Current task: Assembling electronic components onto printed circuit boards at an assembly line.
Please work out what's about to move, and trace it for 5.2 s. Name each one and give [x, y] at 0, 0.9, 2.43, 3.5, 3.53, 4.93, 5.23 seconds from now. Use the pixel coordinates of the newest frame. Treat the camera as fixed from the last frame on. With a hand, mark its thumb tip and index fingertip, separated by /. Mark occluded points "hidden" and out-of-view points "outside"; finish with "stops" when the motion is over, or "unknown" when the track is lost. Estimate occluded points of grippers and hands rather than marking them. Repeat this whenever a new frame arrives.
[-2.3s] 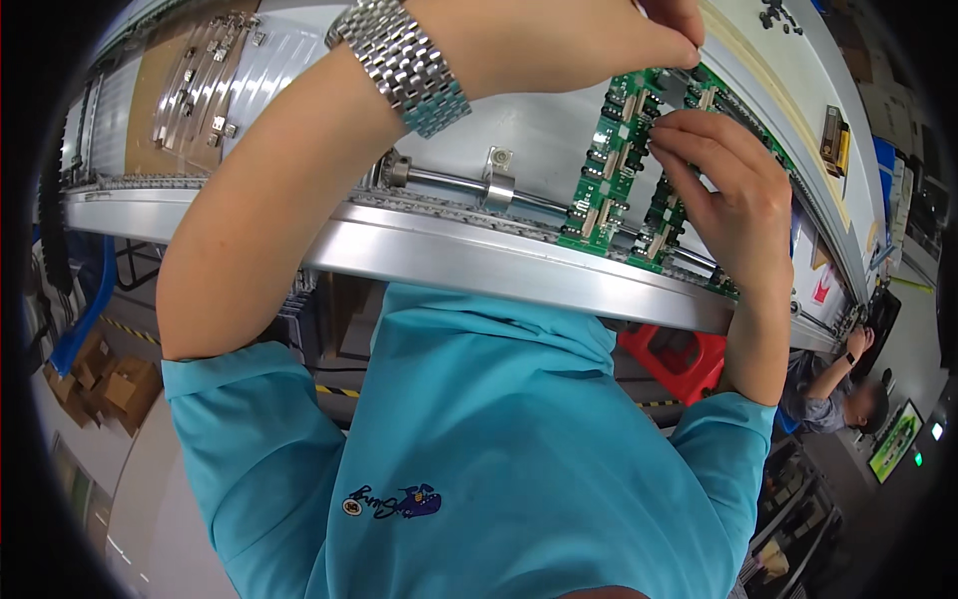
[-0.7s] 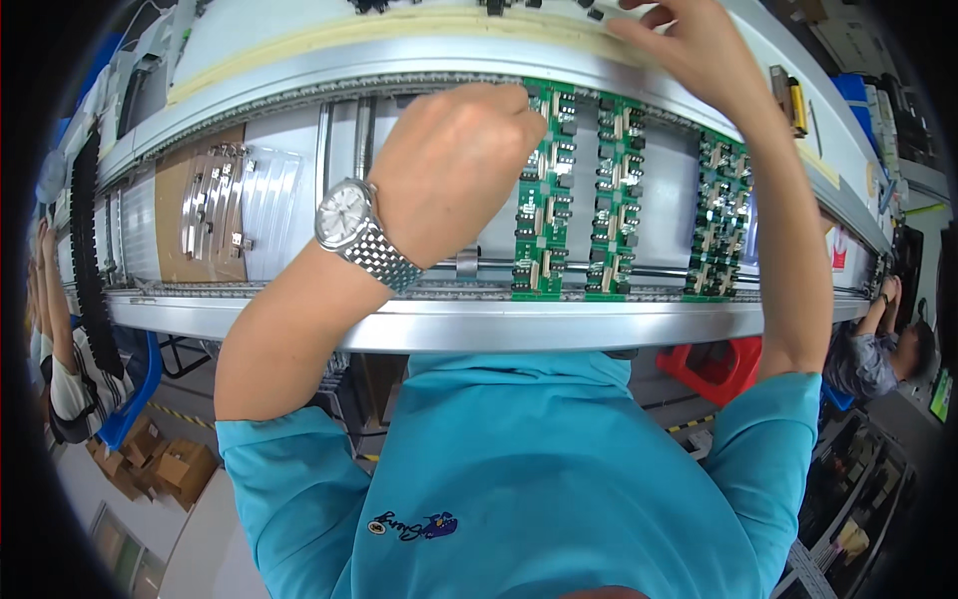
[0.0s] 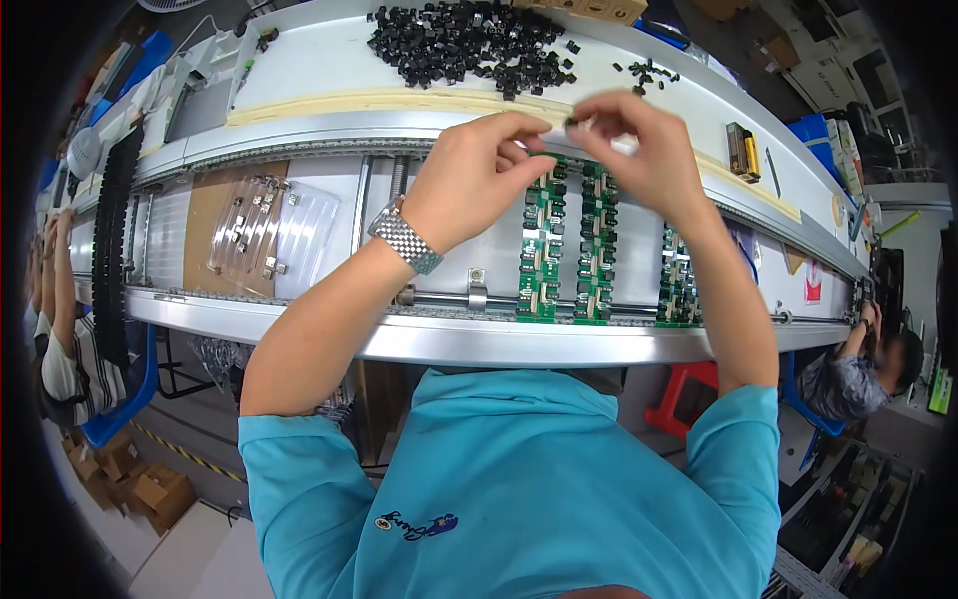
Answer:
small black component: [572, 123] [563, 186] hidden hidden hidden hidden hidden
left hand: [545, 171]/[549, 153] [549, 207]/[561, 185] [505, 84]/[484, 90] [498, 75]/[497, 66] [498, 81]/[496, 76] [509, 288]/[519, 279] [506, 259]/[516, 246]
right hand: [579, 140]/[577, 121] [629, 280]/[640, 265] [603, 295]/[600, 281] [605, 235]/[598, 223] [608, 209]/[601, 194] [607, 317]/[600, 293] [596, 317]/[587, 298]

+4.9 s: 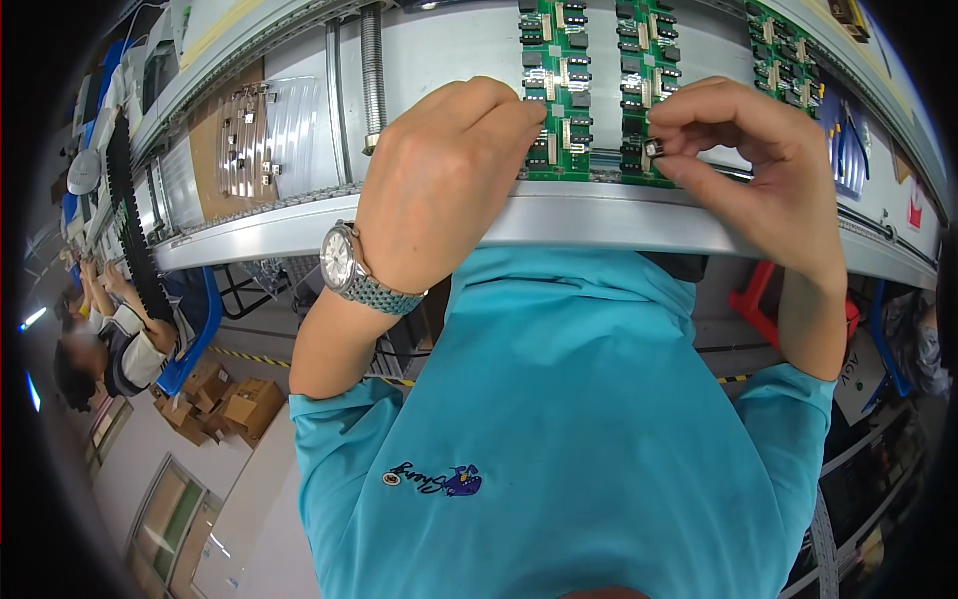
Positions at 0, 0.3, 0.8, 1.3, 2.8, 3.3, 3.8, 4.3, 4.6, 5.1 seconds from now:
green circuit board strip: [555, 78] [555, 78] [555, 78] [555, 78] [585, 52] [657, 63] [676, 63] [684, 79] stops
green circuit board strip: [648, 78] [648, 78] [648, 78] [648, 78] [648, 60] [716, 76] [732, 77] [731, 89] stops
green circuit board strip: hidden hidden hidden hidden hidden hidden hidden [104, 255] [121, 219] [134, 206]
small black component: [654, 147] [631, 142] hidden hidden hidden hidden hidden hidden hidden hidden
left hand: [519, 135]/[530, 121] [491, 92]/[504, 72] outside outside [559, 67]/[542, 72] [628, 76]/[613, 75] [649, 74]/[634, 80] [125, 194]/[131, 189] [125, 212]/[131, 215] [140, 213]/[141, 220]
right hand: [670, 178]/[654, 139] [654, 177]/[636, 146] [653, 259]/[646, 242] [635, 207]/[634, 181] [689, 232]/[697, 223] [714, 239]/[721, 228] [798, 89]/[801, 72] [826, 41]/[820, 40] [851, 42]/[838, 30] [847, 44]/[835, 32]

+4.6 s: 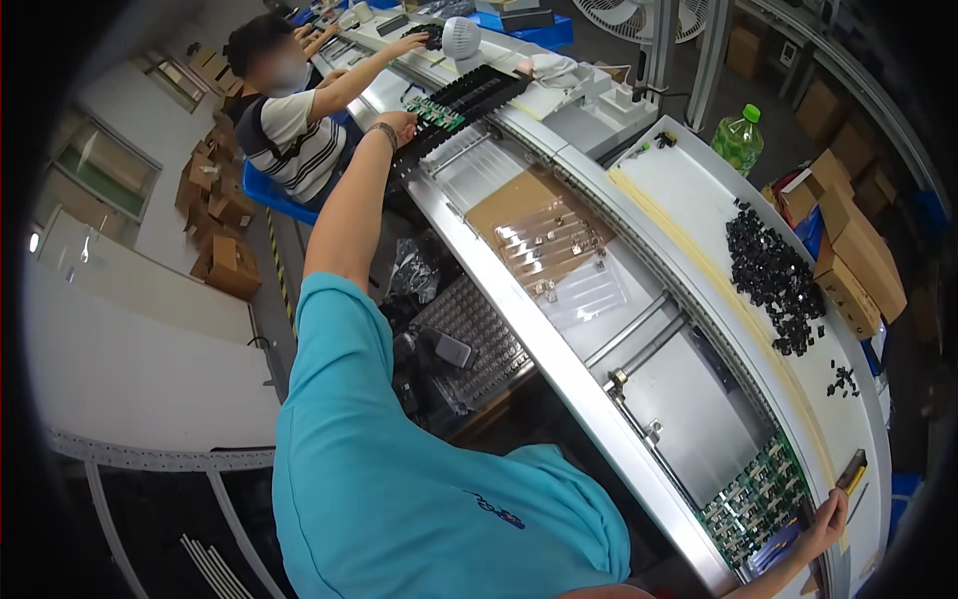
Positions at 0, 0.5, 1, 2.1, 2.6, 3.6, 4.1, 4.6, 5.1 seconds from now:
green circuit board strip: [436, 114] [433, 115] [429, 110] [723, 433] [720, 437] stops
small black component: hidden hidden hidden [791, 357] [798, 364] [774, 433] [781, 438] [783, 436] [755, 418]
left hand: [435, 112]/[434, 121] [422, 119]/[418, 124] [418, 116]/[415, 119] [703, 420]/[696, 426] [697, 424]/[692, 430] [771, 430]/[776, 420] [763, 365]/[764, 361] [763, 358]/[762, 361] [750, 381]/[749, 378]
right hand: [835, 497]/[834, 488] [833, 497]/[833, 488] [825, 498]/[821, 494] [802, 372]/[799, 358] [799, 377]/[799, 366] [770, 449]/[781, 434] [772, 451]/[780, 439] [778, 445]/[785, 431] [759, 432]/[762, 420]

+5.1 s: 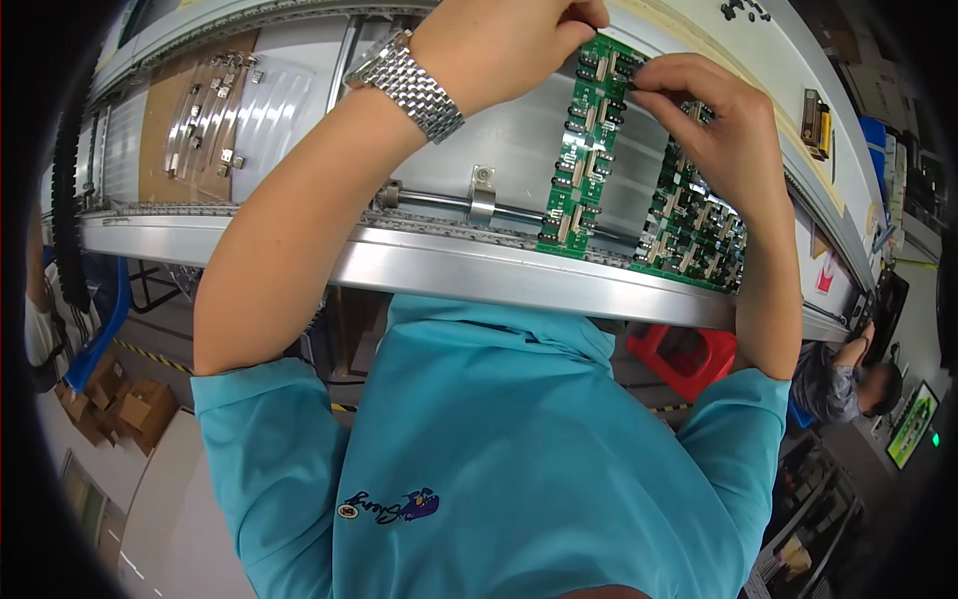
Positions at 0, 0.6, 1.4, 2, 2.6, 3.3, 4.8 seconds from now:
small black component: hidden hidden hidden outside [671, 80] [672, 105] hidden
small black component: hidden hidden hidden hidden hidden [692, 142] [615, 134]
left hand: [581, 36]/[578, 34] [560, 38]/[563, 34] [596, 54]/[595, 48] [581, 41]/[584, 38] [649, 86]/[683, 78] [656, 129]/[668, 102] [523, 66]/[530, 54]
right hand: [654, 103]/[647, 85] [637, 101]/[630, 83] [656, 35]/[656, 27] [657, 13]/[653, 0] [678, 101]/[668, 76] [675, 163]/[694, 135] [622, 156]/[619, 139]

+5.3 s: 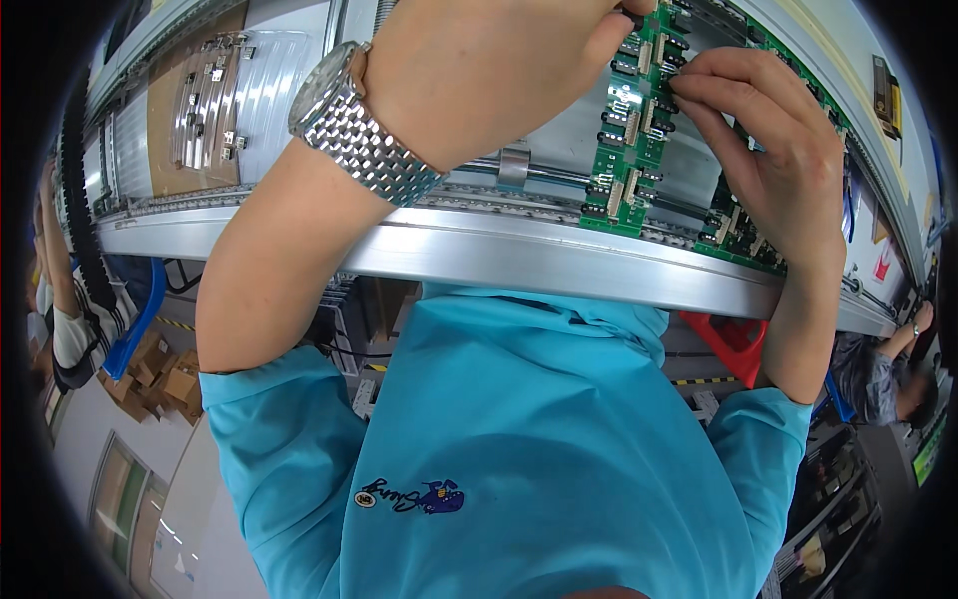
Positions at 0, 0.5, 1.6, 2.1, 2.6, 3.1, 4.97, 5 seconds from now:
small black component: hidden hidden [716, 67] [621, 18] hidden hidden hidden hidden
small black component: outside outside outside outside [776, 37] [787, 79] [778, 145] [776, 148]
left hand: [598, 28]/[609, 18] [599, 26]/[620, 23] [679, 80]/[738, 59] [604, 28]/[624, 10] [601, 27]/[618, 15] [602, 28]/[611, 21] [575, 90]/[607, 79] [575, 90]/[608, 80]
right hand: [669, 105]/[664, 79] [714, 106]/[715, 75] [738, 95]/[732, 51] outside [762, 56]/[763, 40] [761, 102]/[762, 75] [733, 152]/[736, 130] [730, 151]/[734, 129]

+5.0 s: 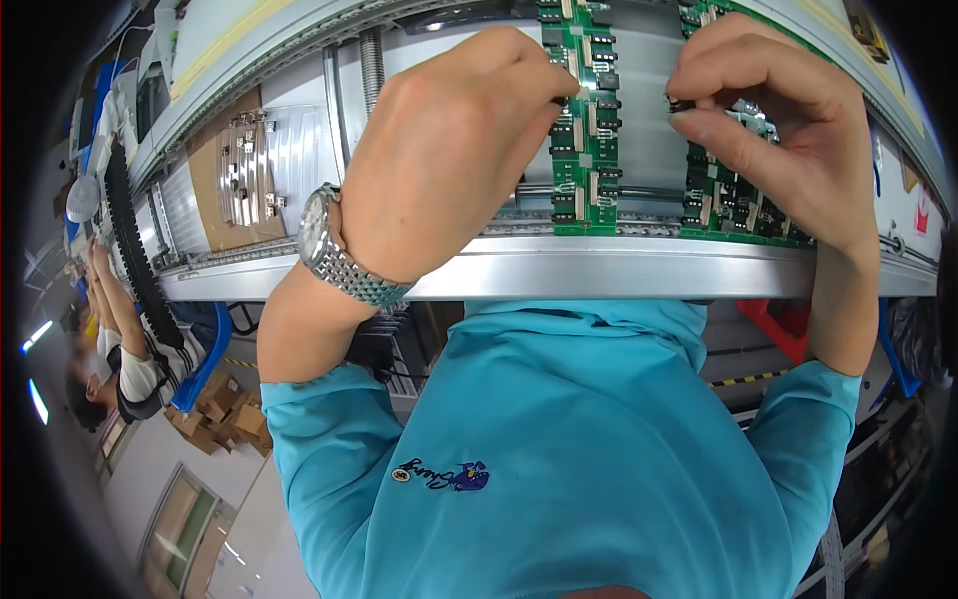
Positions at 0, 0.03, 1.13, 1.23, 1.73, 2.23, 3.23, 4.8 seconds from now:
small black component: [680, 105] [679, 108] [579, 150] [578, 151] hidden hidden hidden hidden
small black component: hidden hidden hidden hidden hidden hidden [624, 56] [627, 203]
left hand: [528, 112]/[552, 94] [528, 113]/[552, 95] [538, 80]/[533, 87] [527, 84]/[522, 90] [527, 100]/[525, 105] [522, 65]/[522, 62] [585, 71]/[593, 35] [568, 58]/[588, 29]
right hand: [683, 127]/[671, 104] [679, 127]/[668, 105] [663, 166]/[646, 158] [663, 164]/[648, 156] unknown

